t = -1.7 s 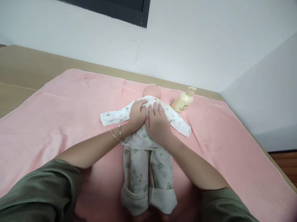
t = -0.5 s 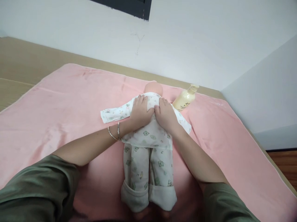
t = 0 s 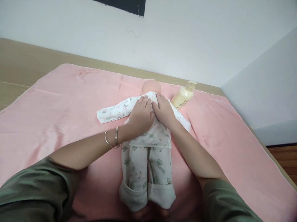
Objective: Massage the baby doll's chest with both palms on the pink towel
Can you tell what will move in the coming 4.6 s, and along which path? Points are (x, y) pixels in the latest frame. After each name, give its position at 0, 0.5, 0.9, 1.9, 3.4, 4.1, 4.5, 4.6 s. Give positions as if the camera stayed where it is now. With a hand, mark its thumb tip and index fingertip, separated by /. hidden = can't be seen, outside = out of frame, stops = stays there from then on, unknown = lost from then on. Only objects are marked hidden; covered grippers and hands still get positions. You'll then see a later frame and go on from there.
left hand: (151, 110)/(150, 99) (152, 113)/(153, 101) (145, 102)/(146, 97) (146, 102)/(146, 96) (151, 109)/(152, 102) (151, 107)/(152, 104) (145, 101)/(147, 102) (146, 102)/(147, 102)
right hand: (153, 101)/(156, 94) (155, 100)/(155, 96) (149, 110)/(147, 101) (153, 102)/(156, 93) (155, 100)/(153, 101) (155, 102)/(153, 103) (151, 107)/(152, 99) (152, 106)/(152, 100)

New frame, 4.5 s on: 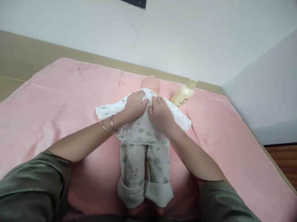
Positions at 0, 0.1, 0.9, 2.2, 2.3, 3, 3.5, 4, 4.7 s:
left hand: (145, 98)/(146, 99) (146, 99)/(147, 99) (147, 101)/(148, 94) (147, 101)/(148, 97) (147, 101)/(148, 97) (146, 100)/(147, 100) (147, 100)/(148, 101) (152, 110)/(154, 101) (147, 102)/(148, 98)
right hand: (151, 105)/(152, 97) (152, 104)/(152, 97) (152, 101)/(153, 94) (153, 101)/(154, 99) (153, 101)/(153, 100) (153, 104)/(152, 101) (152, 103)/(150, 101) (155, 98)/(153, 100) (155, 101)/(151, 102)

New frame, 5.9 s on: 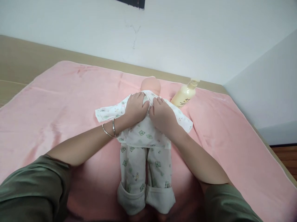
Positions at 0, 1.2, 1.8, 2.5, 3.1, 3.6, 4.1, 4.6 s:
left hand: (146, 100)/(147, 101) (146, 100)/(146, 94) (147, 102)/(149, 99) (147, 104)/(149, 97) (148, 104)/(149, 98) (145, 100)/(148, 96) (146, 100)/(147, 100) (145, 101)/(146, 95)
right hand: (152, 105)/(150, 102) (152, 99)/(151, 98) (152, 100)/(151, 97) (152, 103)/(152, 96) (153, 103)/(151, 100) (152, 105)/(152, 95) (154, 106)/(149, 104) (153, 102)/(153, 92)

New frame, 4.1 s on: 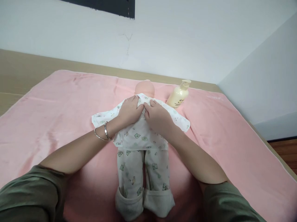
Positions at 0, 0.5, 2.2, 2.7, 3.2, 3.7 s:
right hand: (148, 109)/(144, 107) (147, 105)/(147, 95) (150, 105)/(145, 89) (199, 76)/(211, 54) (179, 78)/(182, 67) (175, 83)/(174, 79)

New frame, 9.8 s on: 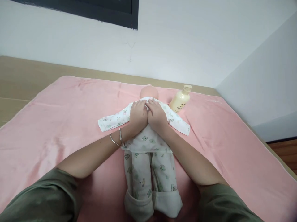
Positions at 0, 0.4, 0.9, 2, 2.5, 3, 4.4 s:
left hand: (144, 106)/(149, 104) (143, 108)/(146, 100) (142, 108)/(143, 98) (142, 109)/(144, 101) (142, 108)/(143, 102) (145, 108)/(145, 109) (145, 108)/(145, 113)
right hand: (148, 108)/(142, 103) (147, 109)/(142, 101) (148, 111)/(145, 102) (148, 111)/(145, 102) (147, 118)/(143, 107) (151, 110)/(154, 108) (152, 112)/(154, 114)

